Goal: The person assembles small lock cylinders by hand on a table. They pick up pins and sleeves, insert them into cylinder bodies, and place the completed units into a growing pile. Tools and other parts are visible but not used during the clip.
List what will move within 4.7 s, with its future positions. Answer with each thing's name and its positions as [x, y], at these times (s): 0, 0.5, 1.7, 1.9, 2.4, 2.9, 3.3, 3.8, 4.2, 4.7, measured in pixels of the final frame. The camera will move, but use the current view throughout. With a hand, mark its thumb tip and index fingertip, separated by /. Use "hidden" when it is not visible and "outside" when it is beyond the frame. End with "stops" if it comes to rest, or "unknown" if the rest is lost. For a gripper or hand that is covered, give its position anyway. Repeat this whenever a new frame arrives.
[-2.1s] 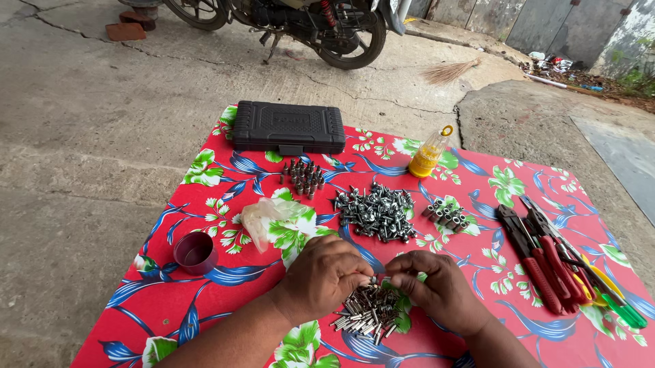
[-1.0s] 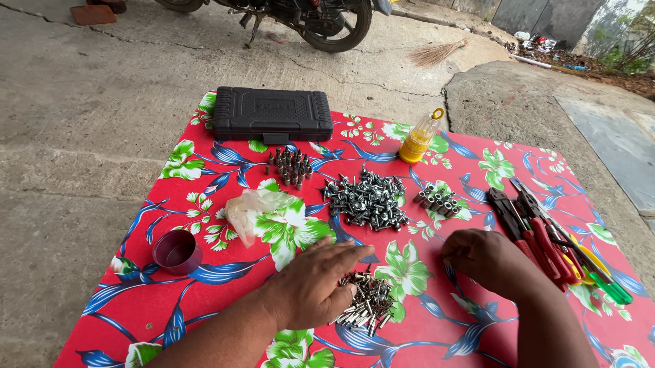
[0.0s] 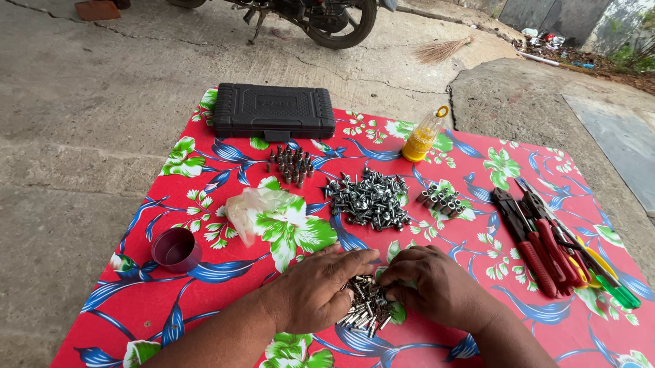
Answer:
small dark metal screw: hidden [377, 284] [444, 262] [445, 271] hidden hidden hidden hidden hidden hidden
left hand: [345, 296]/[371, 252] [357, 287]/[367, 257] [352, 278]/[361, 234] [349, 281]/[365, 237] [345, 276]/[358, 235] [341, 275]/[357, 235] [342, 275]/[357, 234] [343, 273]/[356, 246] [357, 273]/[364, 263] [356, 277]/[357, 271]
right hand: [390, 298]/[385, 285] [388, 290]/[384, 282] [457, 267]/[453, 259] [454, 276]/[454, 267] [379, 265]/[369, 246] [370, 277]/[366, 266] [372, 278]/[358, 265] [431, 263]/[422, 251] [463, 267]/[452, 259] [455, 264]/[448, 257]

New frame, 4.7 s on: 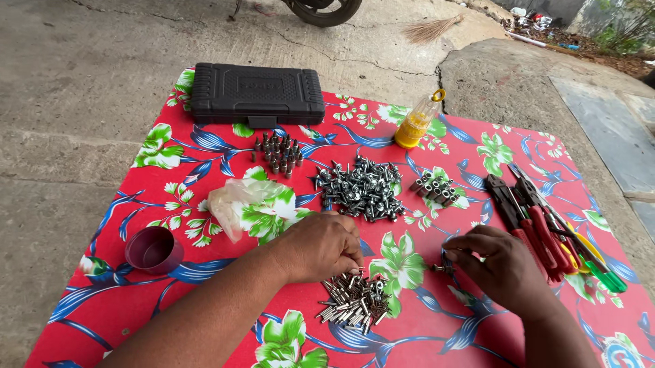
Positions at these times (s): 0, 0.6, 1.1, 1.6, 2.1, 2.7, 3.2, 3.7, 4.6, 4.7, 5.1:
small metal screw: [361, 272] [385, 269] [452, 260] hidden hidden hidden hidden hidden hidden hidden hidden
left hand: [353, 272]/[354, 266] [381, 268]/[380, 263] [344, 278]/[344, 266] [370, 268]/[371, 261] [355, 267]/[357, 259] [362, 286]/[367, 278] [373, 267]/[371, 265] [390, 258]/[390, 255] [360, 285]/[361, 281] [360, 287]/[361, 282] [381, 283]/[380, 273]
right hand: [455, 257]/[448, 250] [392, 276]/[395, 264] [461, 265]/[460, 258] [415, 270]/[416, 255] [459, 259]/[462, 253] [455, 260]/[454, 252] [400, 283]/[402, 270] [406, 275]/[407, 264] [455, 263]/[452, 256] [441, 270]/[439, 262] [393, 291]/[399, 274]

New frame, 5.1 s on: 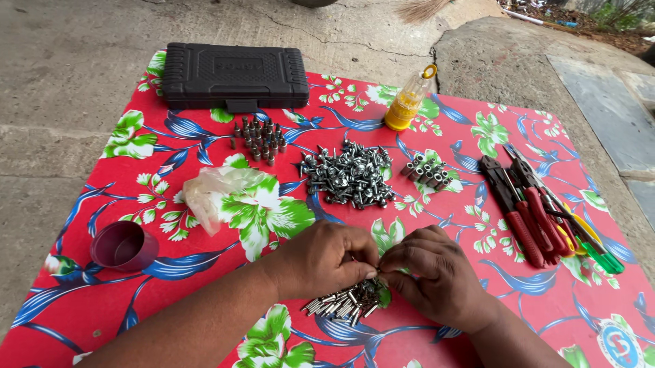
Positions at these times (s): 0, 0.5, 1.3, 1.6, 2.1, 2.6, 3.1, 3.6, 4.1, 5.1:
left hand: [369, 275]/[367, 265] [380, 275]/[375, 241] [364, 271]/[366, 256] [366, 272]/[363, 266] [360, 242]/[358, 239] [358, 244]/[360, 242] [374, 261]/[368, 254] [379, 274]/[370, 260] [368, 277]/[366, 270] [370, 275]/[365, 269]
right hand: [381, 284]/[387, 266] [410, 274]/[408, 261] [437, 258]/[425, 246] [388, 269]/[377, 249] [383, 275]/[367, 261] [463, 242]/[459, 238] [403, 269]/[409, 252] [387, 272]/[389, 260] [462, 248]/[457, 240] [446, 256]/[441, 246]

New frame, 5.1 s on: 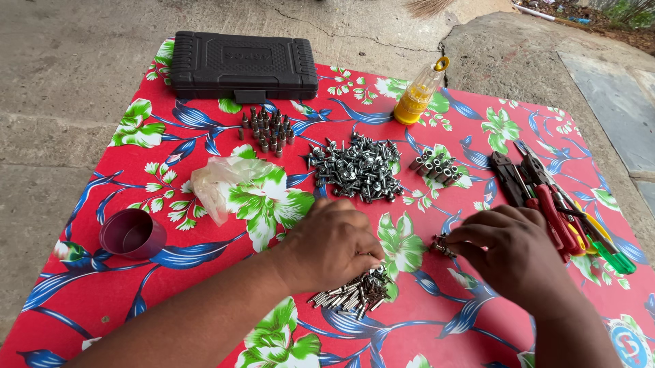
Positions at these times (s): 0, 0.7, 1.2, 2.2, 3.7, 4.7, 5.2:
left hand: [377, 268]/[372, 262] [395, 256]/[392, 249] [375, 243]/[379, 234] [359, 256]/[356, 250] [363, 251]/[361, 251] [374, 244]/[376, 237] [372, 248]/[369, 239]
right hand: [454, 251]/[449, 241] [400, 271]/[409, 252] [454, 246]/[456, 231] [435, 256]/[432, 245] [397, 251]/[397, 243] [429, 251]/[427, 239] [387, 263]/[382, 244]

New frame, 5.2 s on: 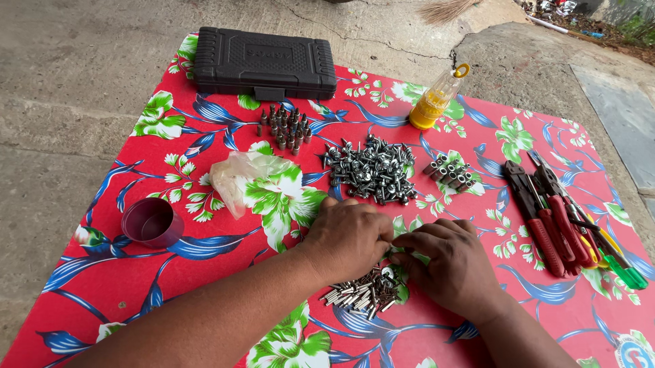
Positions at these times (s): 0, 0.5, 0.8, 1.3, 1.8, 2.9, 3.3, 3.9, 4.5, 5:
left hand: [388, 249]/[385, 240] [374, 240]/[375, 231] [379, 260]/[376, 250] [387, 253]/[383, 249] [401, 237]/[394, 236] [386, 270]/[380, 266] [384, 271]/[383, 262] [383, 275]/[383, 261] [384, 267]/[390, 250] [397, 253]/[391, 227]
right hand: [402, 265]/[399, 245] [398, 265]/[386, 249] [407, 263]/[399, 248] [475, 246]/[467, 237] [418, 259]/[425, 243] [474, 258]/[468, 249] [466, 253]/[463, 242] [443, 269]/[441, 255] [421, 273]/[420, 260] [402, 261]/[406, 252]

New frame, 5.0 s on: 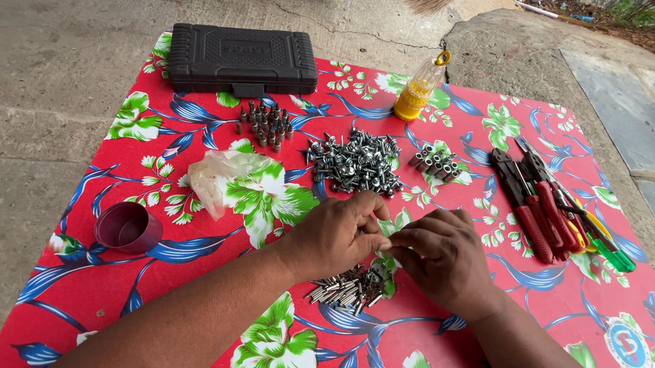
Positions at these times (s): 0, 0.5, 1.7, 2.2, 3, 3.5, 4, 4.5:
left hand: [385, 244]/[379, 218] [371, 252]/[364, 248] [391, 255]/[391, 234] [365, 249]/[374, 241] [362, 260]/[364, 256] [375, 267]/[369, 259] [393, 270]/[394, 257] [360, 265]/[367, 252]
right hand: [391, 252]/[395, 242] [465, 242]/[461, 236] [450, 252]/[442, 243] [467, 262]/[457, 252] [451, 259]/[455, 253] [423, 266]/[429, 251] [405, 268]/[411, 256] [473, 249]/[468, 245]

